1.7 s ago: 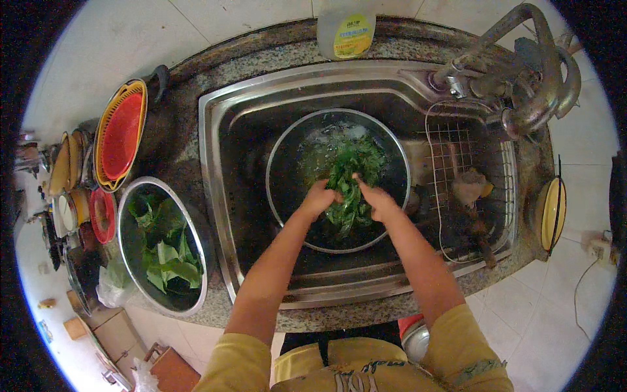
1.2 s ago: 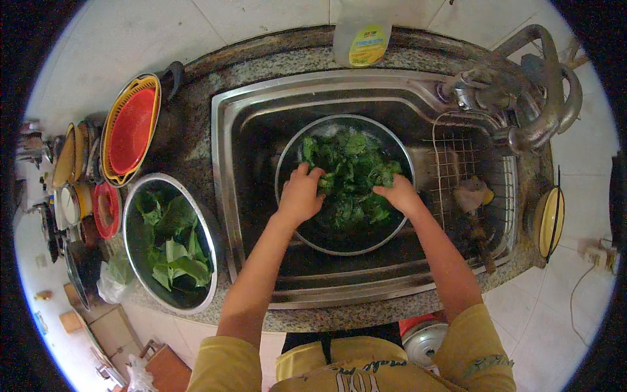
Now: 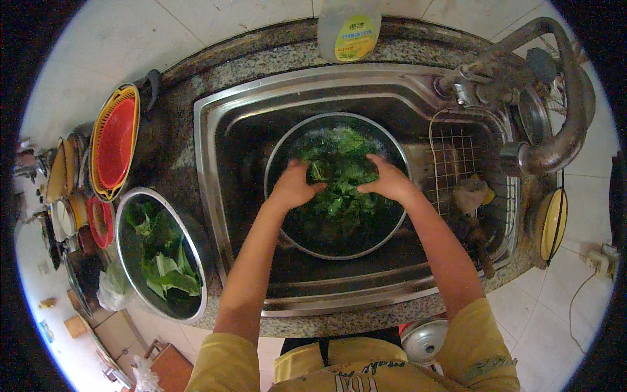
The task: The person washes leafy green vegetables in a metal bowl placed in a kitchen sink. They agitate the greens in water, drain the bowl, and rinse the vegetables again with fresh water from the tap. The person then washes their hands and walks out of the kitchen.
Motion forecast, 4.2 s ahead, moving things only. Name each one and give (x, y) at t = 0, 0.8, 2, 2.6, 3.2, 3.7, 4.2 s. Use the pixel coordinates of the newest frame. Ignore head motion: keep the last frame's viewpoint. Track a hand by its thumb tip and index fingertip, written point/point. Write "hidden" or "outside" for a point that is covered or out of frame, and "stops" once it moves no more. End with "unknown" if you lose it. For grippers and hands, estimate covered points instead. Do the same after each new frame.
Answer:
bunch of leafy greens: (341, 178) (332, 181) (335, 206) (335, 206) (343, 177) stops
large green leaf: hidden hidden (342, 170) (365, 166) hidden hidden hidden
left hand: (324, 185)/(316, 166) (347, 238)/(347, 224) (325, 171)/(327, 159) (309, 170)/(310, 152) (329, 227)/(341, 203) (324, 204)/(319, 178) (325, 176)/(320, 160)
right hand: (356, 191)/(368, 155) (337, 156)/(352, 151) (354, 169)/(348, 139) (371, 161)/(361, 139) (369, 223)/(357, 202) (359, 194)/(375, 173) (371, 141)/(378, 148)

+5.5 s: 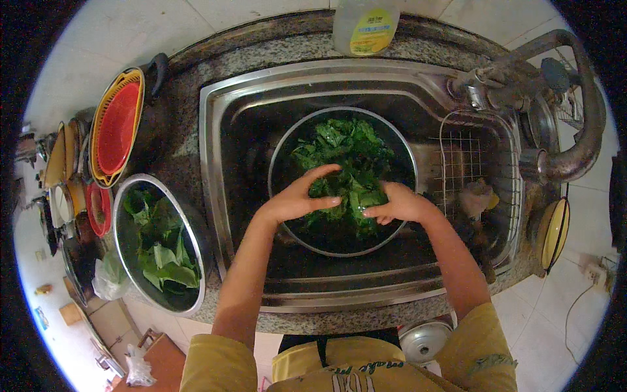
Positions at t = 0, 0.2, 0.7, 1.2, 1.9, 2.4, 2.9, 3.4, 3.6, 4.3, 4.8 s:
bunch of leafy greens: (346, 176) (347, 166) (345, 169) (348, 175) (344, 193) (335, 210) stops
large green leaf: hidden hidden hidden hidden (355, 175) (342, 171) (345, 169) (346, 171) (355, 176) (354, 188) (352, 181)
left hand: (339, 199)/(338, 172) (344, 184)/(334, 151) (334, 177)/(330, 156) (341, 159)/(332, 150) (353, 210)/(347, 197) (329, 172)/(330, 152) (351, 198)/(353, 171) (322, 174)/(330, 161) (322, 174)/(325, 160) (325, 178)/(331, 173) (320, 167)/(318, 152)
right hand: (365, 218)/(366, 198) (370, 178)/(368, 156) (360, 156)/(371, 154) (364, 185)/(371, 178) (362, 174)/(363, 166) (363, 173)/(357, 158) (355, 179)/(348, 170) (360, 178)/(360, 174) (366, 176)/(366, 175) (381, 166)/(377, 172) (378, 156)/(383, 145)

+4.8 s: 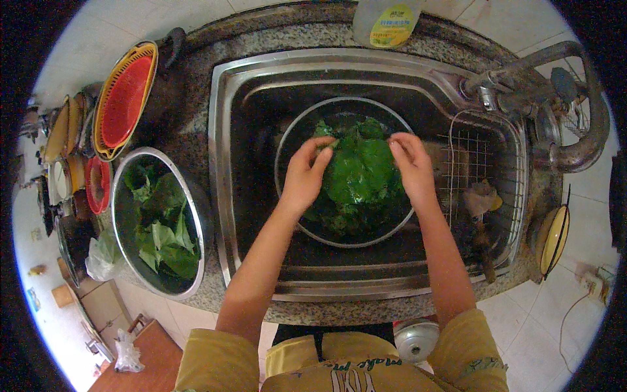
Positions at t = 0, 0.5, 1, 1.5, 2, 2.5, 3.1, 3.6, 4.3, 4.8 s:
bunch of leafy greens: (348, 191) (352, 163) (355, 162) (357, 174) (353, 161) (350, 166) (357, 163) (351, 155) (354, 157) (348, 156)
left hand: (330, 154)/(329, 140) (339, 199)/(341, 170) (342, 182)/(325, 152) (343, 151)/(330, 148) (337, 219)/(342, 186) (325, 194)/(329, 166) (335, 165)/(331, 143) (355, 182)/(354, 152) (349, 175)/(331, 152) (333, 147)/(317, 136)
right hand: (388, 149)/(393, 139) (358, 200)/(357, 172) (368, 169)/(387, 153) (377, 159)/(373, 161) (367, 209)/(363, 176) (366, 202)/(372, 173) (381, 168)/(387, 168) (362, 185)/(367, 146) (362, 188)/(370, 186) (370, 160)/(363, 133)

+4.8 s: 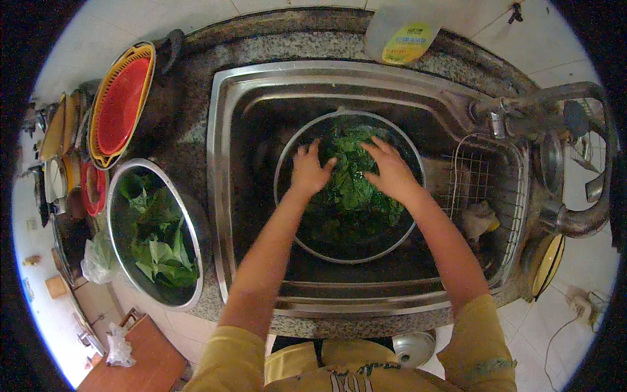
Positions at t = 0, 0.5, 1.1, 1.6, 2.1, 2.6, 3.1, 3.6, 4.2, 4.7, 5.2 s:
bunch of leafy greens: (351, 176) (356, 188) (361, 186) (352, 179) (357, 180) (351, 181) (350, 173) (353, 192) (353, 179) stops
left hand: (335, 159)/(318, 146) (352, 200)/(329, 178) (343, 166)/(333, 158) (344, 214)/(339, 185) (336, 173)/(326, 173) (322, 178)/(305, 176) (327, 194)/(321, 184) (344, 176)/(341, 174) (332, 207)/(340, 191) (335, 171)/(324, 171) (347, 201)/(346, 161)
right hand: (371, 175)/(365, 147) (371, 186)/(379, 179) (390, 168)/(384, 163) (354, 222)/(360, 183) (375, 166)/(378, 167) (377, 193)/(386, 168) (366, 201)/(363, 189) (369, 199)/(374, 179) (362, 220)/(364, 190) (350, 200)/(358, 177) (361, 200)/(366, 168)

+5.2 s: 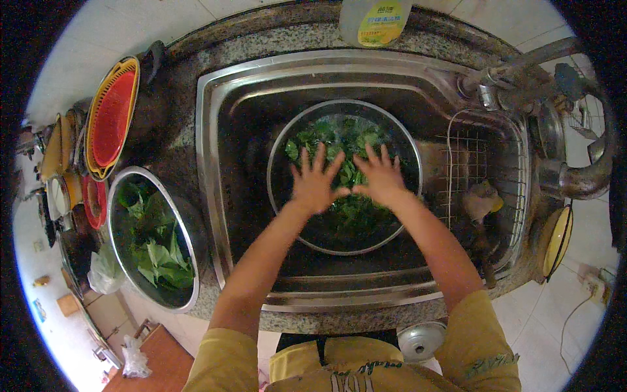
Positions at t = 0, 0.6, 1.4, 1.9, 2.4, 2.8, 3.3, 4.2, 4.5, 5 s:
bunch of leafy greens: (346, 171) (349, 183) (346, 199) (346, 173) (346, 171) (351, 185) (352, 213) (378, 156) (405, 161) (418, 190)
left hand: (344, 193)/(340, 152) (346, 161)/(333, 158) (344, 226)/(333, 186) (338, 186)/(329, 157) (348, 209)/(344, 170) (354, 155)/(349, 136) (347, 193)/(331, 183) (395, 192)/(368, 150) (427, 241)/(391, 177) (428, 283)/(393, 216)
right hand: (359, 191)/(361, 158) (364, 162)/(367, 166) (356, 228)/(358, 196) (354, 186)/(367, 161) (356, 209)/(358, 170) (359, 154)/(362, 134) (353, 186)/(358, 181) (425, 168)/(417, 144) (469, 202)/(454, 154) (483, 251)/(475, 175)

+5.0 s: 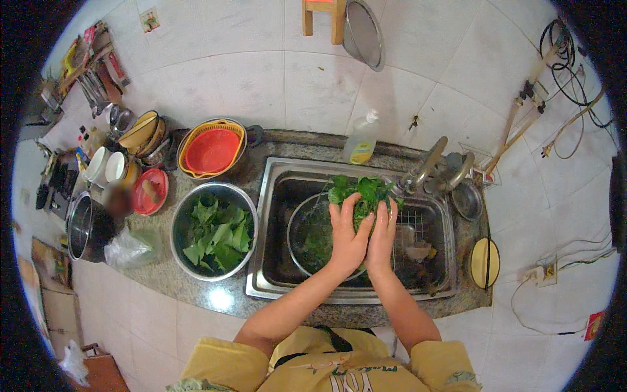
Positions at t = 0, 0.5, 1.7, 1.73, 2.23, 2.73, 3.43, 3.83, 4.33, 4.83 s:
bunch of leafy greens: (363, 198) (359, 204) (321, 204) (308, 199) (220, 224) (211, 228) (217, 228) stops
left hand: (368, 217)/(356, 195) (371, 223)/(357, 202) (321, 217)/(310, 203) (309, 214)/(297, 199) (207, 220)/(196, 205) (209, 239)/(194, 225) (191, 239)/(186, 213) (210, 243)/(215, 238) (243, 200)/(249, 191) (323, 235)/(320, 225)
right hand: (382, 206)/(383, 197) (380, 210)/(383, 201) (338, 205)/(337, 199) (325, 201)/(326, 194) (225, 219)/(232, 198) (224, 238)/(209, 214) (233, 246)/(230, 238) (235, 253)/(228, 242) (358, 248)/(358, 242) (340, 257)/(345, 247)

